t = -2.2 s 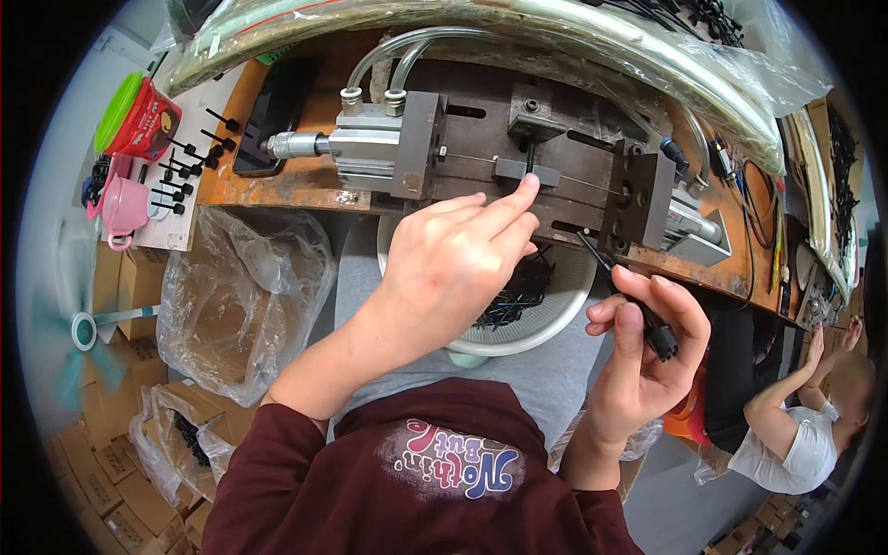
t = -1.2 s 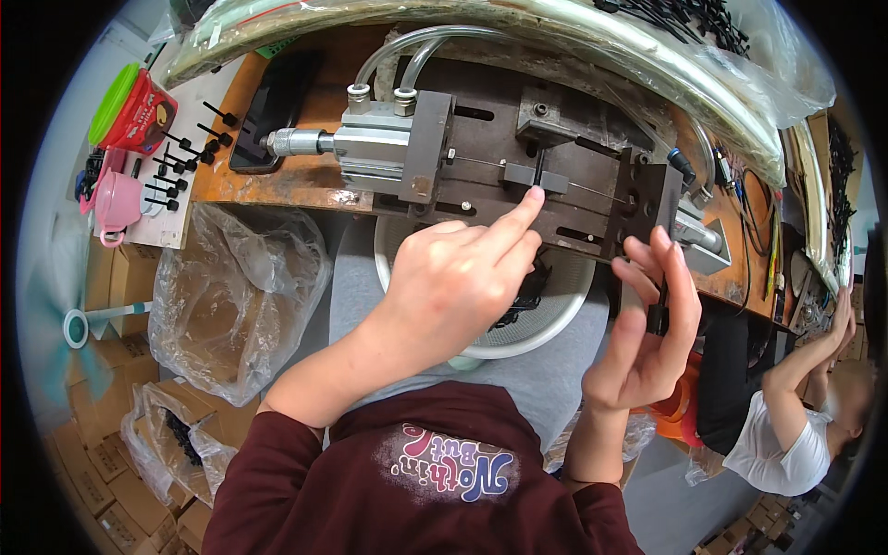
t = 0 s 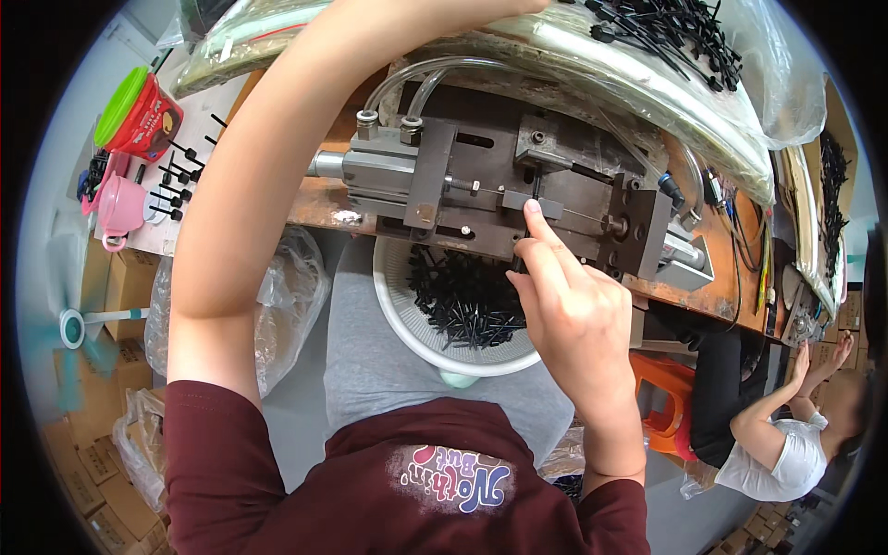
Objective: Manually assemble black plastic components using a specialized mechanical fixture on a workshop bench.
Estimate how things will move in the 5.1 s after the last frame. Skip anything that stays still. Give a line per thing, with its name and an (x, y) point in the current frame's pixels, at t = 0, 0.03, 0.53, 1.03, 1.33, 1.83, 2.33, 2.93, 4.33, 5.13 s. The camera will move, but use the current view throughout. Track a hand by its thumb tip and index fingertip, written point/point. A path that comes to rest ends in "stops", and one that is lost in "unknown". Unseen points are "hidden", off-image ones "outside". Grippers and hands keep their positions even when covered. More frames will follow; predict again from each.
bunch of black plastic stems: hidden hidden (635, 27) (681, 18) (722, 111) (606, 256) (719, 241) (621, 300) (650, 281) (644, 291)
black plastic stem: hidden hidden hidden hidden hidden (584, 305) (526, 218) (528, 221) hidden hidden
left hand: outside outside (498, 299)/(514, 266) (514, 282)/(523, 257) (522, 289)/(526, 253) (533, 337)/(560, 301) (511, 305)/(518, 277) (544, 327)/(556, 278) (511, 295)/(521, 266) (516, 306)/(532, 275)
right hand: (522, 279)/(530, 256) (521, 279)/(530, 255) (647, 42)/(644, 23) (670, 39)/(668, 25) (722, 97)/(690, 105) (615, 241)/(580, 246) (703, 221)/(704, 205) (622, 285)/(633, 236) (633, 268)/(654, 250) (625, 263)/(672, 232)

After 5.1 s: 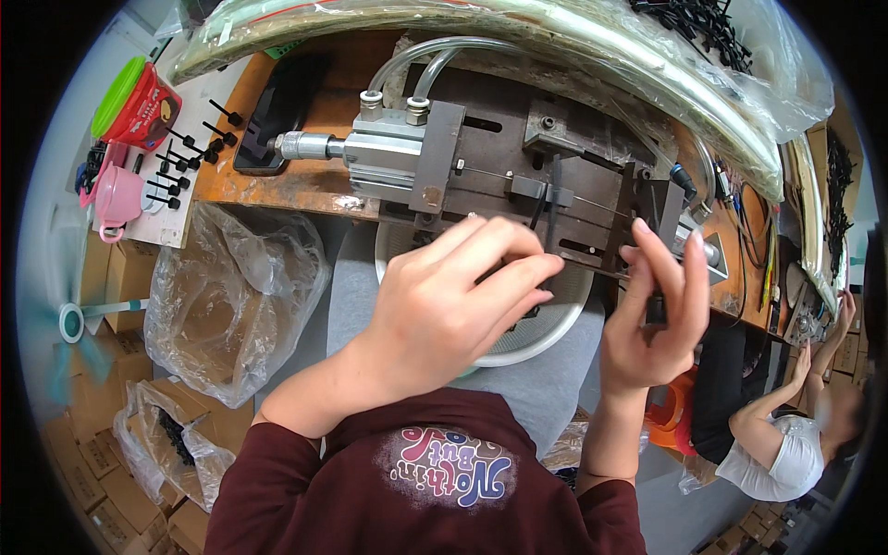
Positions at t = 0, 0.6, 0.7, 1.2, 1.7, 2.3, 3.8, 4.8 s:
black plastic stem: (552, 215) (542, 197) (539, 204) hidden hidden hidden hidden hidden
black plastic stem: hidden (665, 283) (677, 285) (539, 221) (538, 206) hidden hidden hidden
black plastic stem: hidden hidden hidden hidden (608, 57) (539, 198) hidden hidden
black plastic stem: hidden hidden hidden hidden hidden hidden outside (589, 201)
black plastic stem: hidden hidden hidden hidden hidden hidden (606, 16) (691, 146)
left hand: (525, 297)/(542, 264) (522, 272)/(535, 246) (531, 275)/(541, 244) (582, 1)/outside (593, 72)/(606, 37) (514, 285)/(521, 257) (556, 365)/(572, 326) (520, 282)/(536, 187)
right hand: (637, 255)/(687, 225) (643, 332)/(694, 267) (672, 338)/(731, 267) (531, 277)/(541, 260) (539, 266)/(549, 236) (676, 29)/outside (631, 12)/outside (665, 131)/(624, 112)

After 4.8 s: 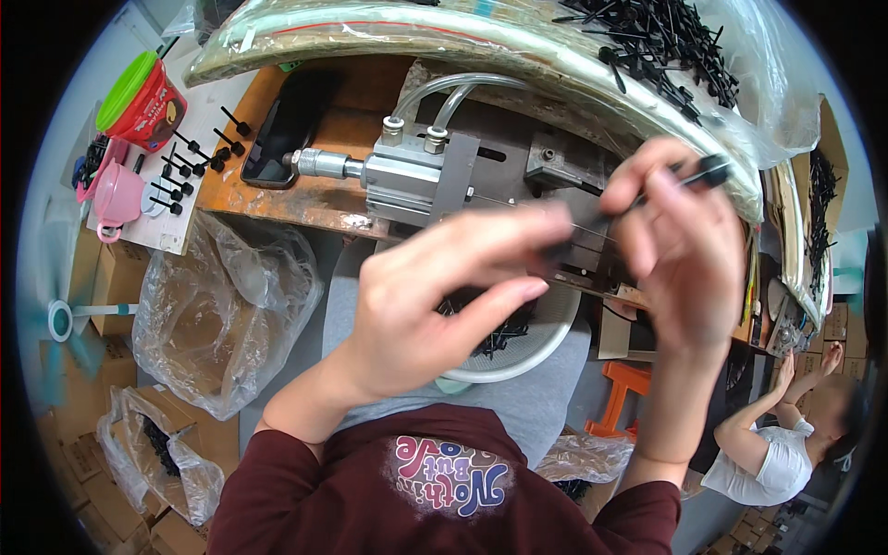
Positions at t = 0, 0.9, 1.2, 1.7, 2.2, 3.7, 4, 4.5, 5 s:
black plastic stem: (590, 229) (542, 222) (539, 242) hidden hidden hidden hidden hidden hidden
black plastic stem: (680, 183) (654, 275) (592, 258) (535, 227) hidden hidden hidden hidden hidden
black plastic stem: hidden hidden hidden hidden (579, 164) (538, 219) (540, 220) hidden hidden
left hand: (527, 299)/(548, 216) (520, 291)/(528, 269) (591, 132)/(597, 112) (610, 28)/(610, 22) (558, 232)/(571, 177) (519, 292)/(528, 270) (519, 291)/(526, 271) (572, 262)/(578, 205) (612, 24)/outside
right hand: (659, 171)/(624, 153) (625, 322)/(658, 289) (572, 308)/(588, 285) (524, 289)/(535, 267) outside (647, 64)/(630, 28) (618, 56)/(611, 23) (634, 61)/(611, 14) (671, 33)/(662, 16)

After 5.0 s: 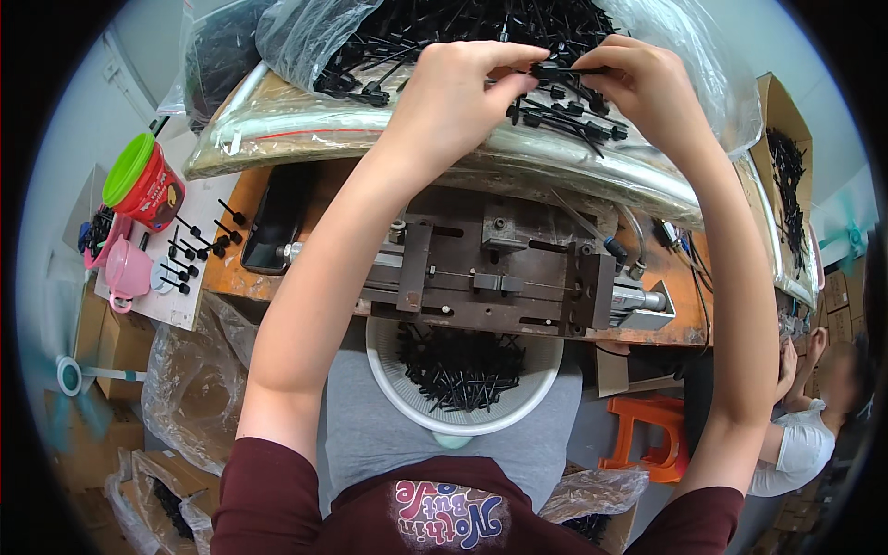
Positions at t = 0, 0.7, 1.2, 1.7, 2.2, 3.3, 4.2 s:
black plastic stem: (538, 69) (511, 87) (464, 105) stops
black plastic stem: (576, 71) (697, 126) (590, 280) (501, 288) (498, 283) hidden hidden
bunch of black plastic stems: (572, 119) (572, 119) (572, 119) (559, 112) (593, 99) (561, 305) (590, 329)
black plastic stem: hidden hidden hidden hidden hidden (523, 302) (498, 296)
left hand: (533, 92)/(546, 62) (504, 126)/(512, 96) (540, 343)/(578, 305) (487, 354)/(493, 333) (485, 346)/(494, 326) (496, 370)/(501, 336) (521, 378)/(519, 328)
right hand: (593, 80)/(583, 65) (703, 127)/(703, 103) (620, 229)/(600, 222) (576, 119)/(558, 83) (599, 116)/(591, 94) (561, 288)/(543, 300) (578, 321)/(578, 315)

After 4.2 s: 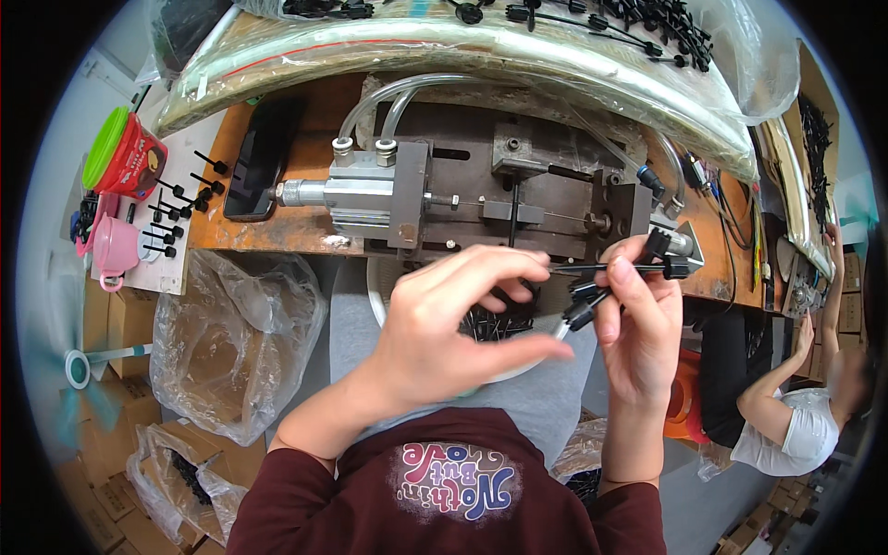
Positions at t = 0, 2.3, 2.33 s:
bunch of black plastic stems: (624, 275) (597, 305) (582, 311)
left hand: (540, 329)/(539, 269) (540, 335)/(543, 279) (552, 353)/(555, 287)
right hand: (611, 263)/(610, 256) (586, 295)/(597, 261) (580, 297)/(585, 263)

